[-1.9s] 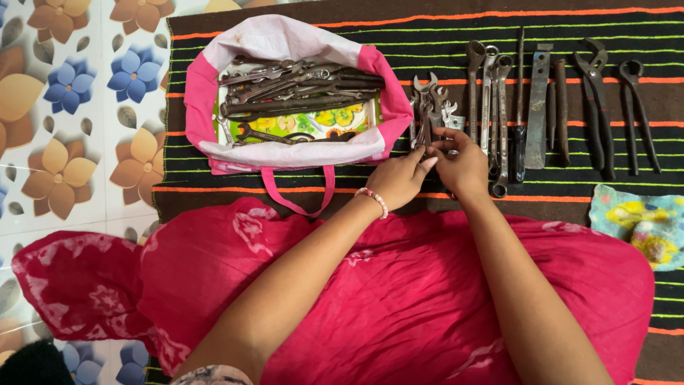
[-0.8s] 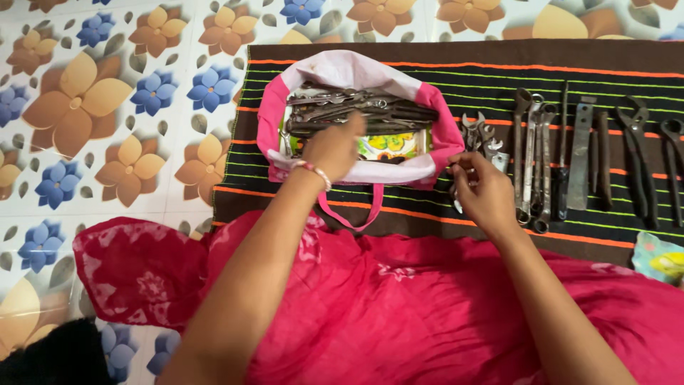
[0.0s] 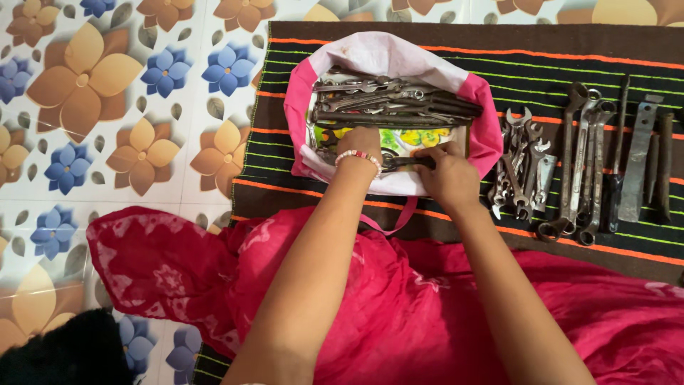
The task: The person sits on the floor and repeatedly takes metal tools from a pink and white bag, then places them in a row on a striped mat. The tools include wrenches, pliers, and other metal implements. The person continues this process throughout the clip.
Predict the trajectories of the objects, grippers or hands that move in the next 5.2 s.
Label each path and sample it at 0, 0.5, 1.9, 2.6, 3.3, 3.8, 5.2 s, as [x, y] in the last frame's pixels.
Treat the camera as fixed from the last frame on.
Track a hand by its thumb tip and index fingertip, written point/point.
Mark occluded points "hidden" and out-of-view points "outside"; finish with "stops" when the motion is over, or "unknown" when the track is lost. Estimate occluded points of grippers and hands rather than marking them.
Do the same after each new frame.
dark open-ended wrench: [387, 159] [381, 162] [533, 232] [561, 196] [559, 195] [567, 194] hidden
left hand: [370, 147]/[370, 144] [365, 145]/[360, 139] [495, 196]/[485, 182] [503, 178]/[507, 177] [505, 183]/[505, 176] [506, 190]/[509, 182] [404, 124]/[401, 118]
right hand: [417, 169]/[419, 154] [385, 168]/[390, 153] [547, 201]/[517, 195] [549, 184]/[524, 184] [535, 196]/[536, 175] [539, 188]/[542, 178] [463, 162]/[464, 152]

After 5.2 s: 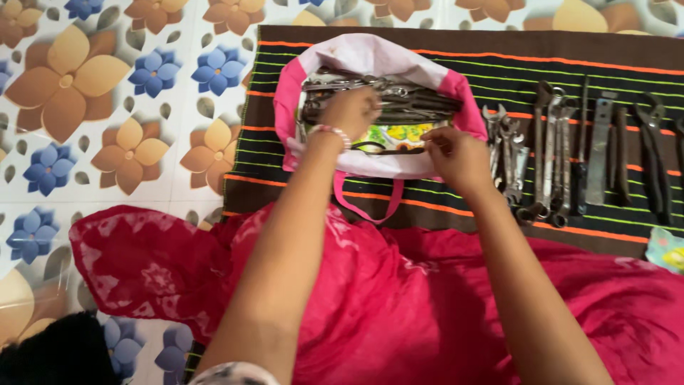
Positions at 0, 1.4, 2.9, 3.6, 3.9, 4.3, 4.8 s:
silver open-ended wrench: hidden [439, 157] [487, 180] hidden hidden hidden hidden
left hand: [373, 115]/[371, 110] [424, 167]/[419, 163] [459, 209]/[446, 196] [341, 174]/[336, 158] [336, 128]/[336, 128] [342, 133]/[340, 129] [367, 131]/[374, 126]
right hand: [427, 145]/[427, 137] [469, 155]/[468, 153] [549, 170]/[545, 158] [391, 179]/[380, 168] [382, 147]/[380, 139] [353, 142]/[351, 131] [425, 139]/[426, 133]

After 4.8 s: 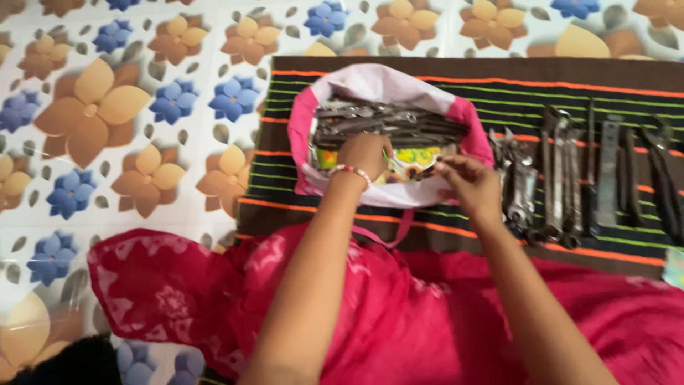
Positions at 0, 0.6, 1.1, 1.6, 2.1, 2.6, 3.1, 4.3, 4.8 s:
short open-ended wrench: [424, 172] [520, 225] [509, 190] [510, 192] hidden hidden hidden hidden hidden
small dark pliers: [369, 177] [369, 177] [369, 177] [369, 177] [366, 175] [364, 172] [362, 169] [525, 145] outside
left hand: [383, 158]/[390, 154] [508, 229]/[498, 222] [498, 199]/[501, 207] [510, 212]/[503, 203] [419, 184]/[420, 178] [353, 170]/[343, 162] [340, 158]/[339, 162] [506, 165]/[495, 161] [671, 193]/[653, 193]
right hand: [442, 167]/[442, 161] [537, 209]/[532, 209] [523, 195]/[520, 180] [516, 209]/[522, 183] [499, 200]/[499, 189] [382, 172]/[379, 162] [385, 168]/[378, 162] [526, 185]/[522, 166] outside

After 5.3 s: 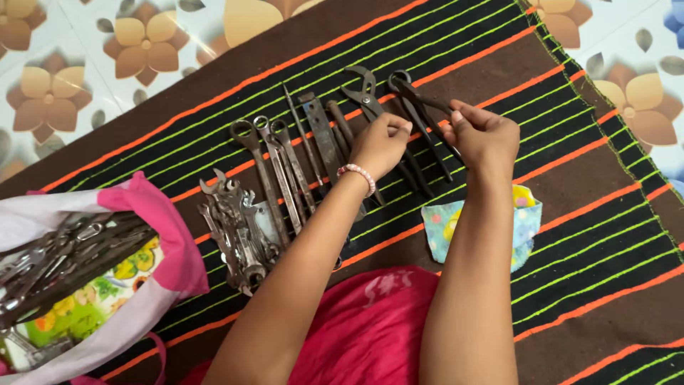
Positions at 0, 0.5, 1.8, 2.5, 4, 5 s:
small dark pliers: [425, 105] [428, 125] hidden hidden hidden [403, 125]
small flat metal plate: [43, 351] [43, 351] [48, 331] [33, 335] [73, 289] [270, 211]
left hand: [410, 125]/[404, 126] [421, 114]/[409, 116] [111, 292]/[108, 288] [82, 288]/[81, 284] [154, 227]/[153, 222] [277, 198]/[283, 194]
right hand: [456, 114]/[455, 107] [449, 128]/[447, 122] [122, 296]/[115, 282] [120, 309]/[120, 297] [161, 263]/[166, 248] [296, 206]/[304, 186]

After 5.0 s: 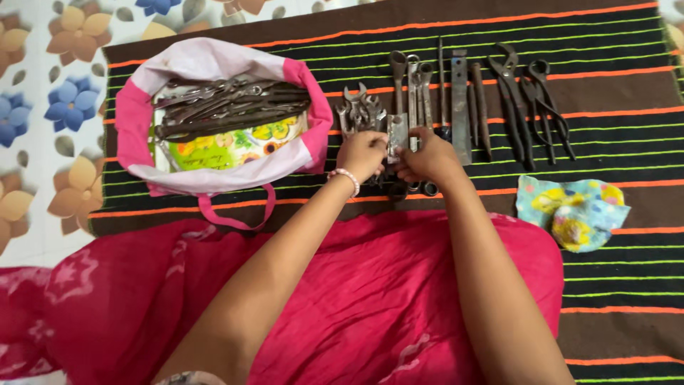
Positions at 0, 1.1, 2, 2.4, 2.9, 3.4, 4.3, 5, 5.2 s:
small shiny wrench: hidden hidden hidden hidden [219, 163] [267, 138] [370, 152] [359, 141] [361, 142]
left hand: [384, 141]/[386, 140] [207, 186]/[200, 176] [174, 144]/[177, 141] [172, 142]/[172, 141] [191, 144]/[192, 143] [267, 135]/[266, 130] [356, 159]/[352, 155] [352, 159]/[346, 155] [348, 159]/[341, 155]
right hand: [401, 151]/[410, 138] [238, 158]/[235, 150] [236, 172]/[236, 157] [197, 164]/[199, 156] [195, 168]/[208, 157] [263, 161]/[263, 152] [373, 159]/[377, 155] [366, 151]/[377, 136] [368, 149]/[372, 136]

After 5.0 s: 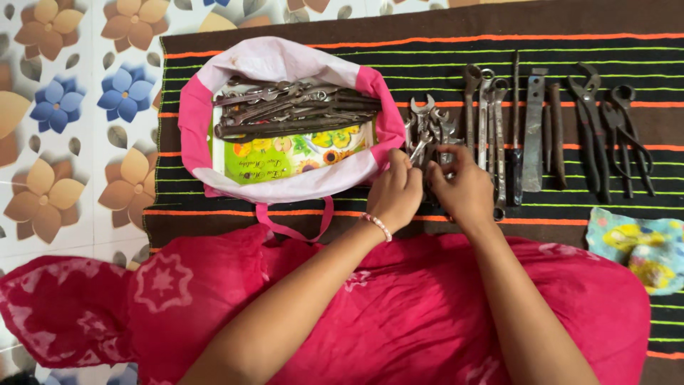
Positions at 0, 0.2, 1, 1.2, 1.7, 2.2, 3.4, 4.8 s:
thin metal wrench: hidden hidden hidden hidden hidden [318, 114] [427, 180] [440, 174]
left hand: [412, 171]/[405, 165] [408, 171]/[401, 165] [235, 97]/[243, 101] [248, 99]/[232, 80] [286, 123]/[287, 111] [309, 131]/[314, 116] [425, 184]/[423, 180] [439, 177]/[441, 165]
right hand: [432, 165]/[444, 149] [436, 164]/[442, 150] [413, 168]/[411, 158] [363, 138]/[362, 128] [329, 119]/[329, 108] [330, 122]/[330, 111] [431, 199]/[435, 185] [444, 188]/[453, 167]

